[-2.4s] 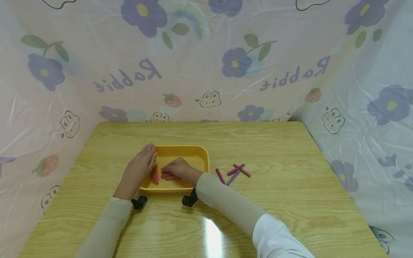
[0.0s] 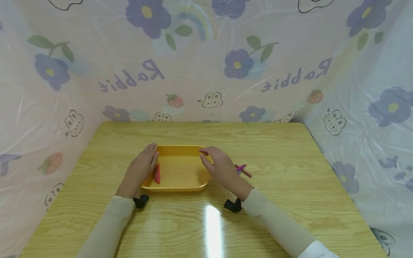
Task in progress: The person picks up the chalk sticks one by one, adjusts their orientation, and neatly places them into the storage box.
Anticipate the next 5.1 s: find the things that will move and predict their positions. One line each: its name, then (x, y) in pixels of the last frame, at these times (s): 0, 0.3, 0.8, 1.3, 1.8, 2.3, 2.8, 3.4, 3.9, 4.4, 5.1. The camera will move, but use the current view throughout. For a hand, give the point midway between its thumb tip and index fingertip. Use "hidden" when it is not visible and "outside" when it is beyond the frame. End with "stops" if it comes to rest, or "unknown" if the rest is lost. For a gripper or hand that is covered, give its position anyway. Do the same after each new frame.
magenta chalk stick: (239, 169) (239, 169) (239, 169) (239, 169) (236, 170) (236, 171) (233, 169) (230, 159) (225, 157) (222, 158) (214, 159)
right hand: (201, 155) (219, 157) (230, 164) (236, 170) (237, 172) (236, 173) (234, 172) (231, 158) (226, 156) (222, 156) (213, 157)

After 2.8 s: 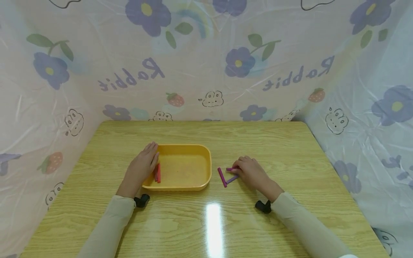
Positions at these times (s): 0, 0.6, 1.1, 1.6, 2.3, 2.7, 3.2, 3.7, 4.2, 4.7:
magenta chalk stick: (234, 169) (231, 159) (226, 157) (223, 158) (215, 159) (203, 158) (186, 163) (176, 165) (168, 166) (167, 168)
right hand: (234, 172) (232, 158) (227, 155) (223, 156) (214, 156) (202, 155) (184, 161) (174, 163) (166, 164) (166, 166)

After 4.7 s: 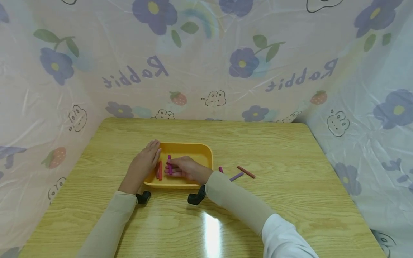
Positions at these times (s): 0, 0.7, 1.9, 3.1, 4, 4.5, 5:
magenta chalk stick: (170, 166) (171, 168) (171, 168) (163, 171) stops

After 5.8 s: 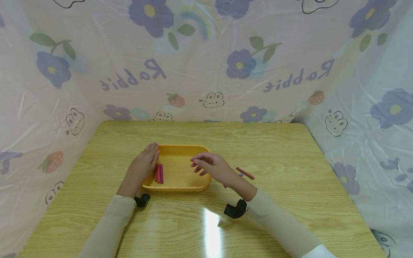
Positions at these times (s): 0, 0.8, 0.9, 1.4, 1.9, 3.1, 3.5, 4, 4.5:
lavender chalk stick: (239, 176) (239, 176) (239, 176) (234, 181) (233, 182) (233, 182) (233, 173) (235, 165) (230, 165)
right hand: (194, 162) (225, 168) (227, 171) (233, 181) (234, 184) (233, 184) (233, 172) (235, 164) (231, 163)

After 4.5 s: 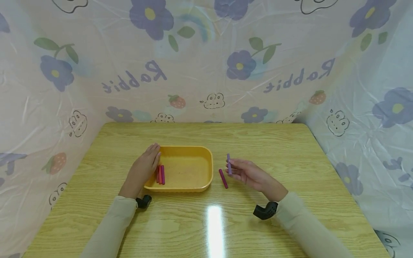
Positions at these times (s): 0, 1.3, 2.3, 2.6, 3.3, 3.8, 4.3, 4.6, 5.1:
lavender chalk stick: (229, 165) (204, 162) (180, 166) (177, 167) (169, 169) (170, 171) stops
right hand: (231, 163) (205, 161) (180, 163) (177, 164) (170, 166) (170, 169) stops

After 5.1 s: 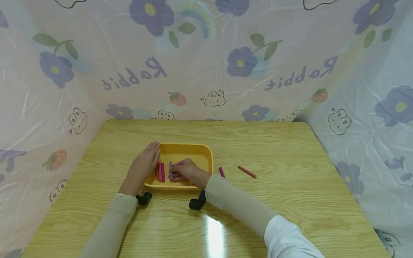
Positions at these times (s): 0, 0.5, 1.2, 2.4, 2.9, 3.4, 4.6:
right hand: (171, 169) (170, 170) (169, 170) (170, 170) (167, 169) (167, 163) (228, 156)

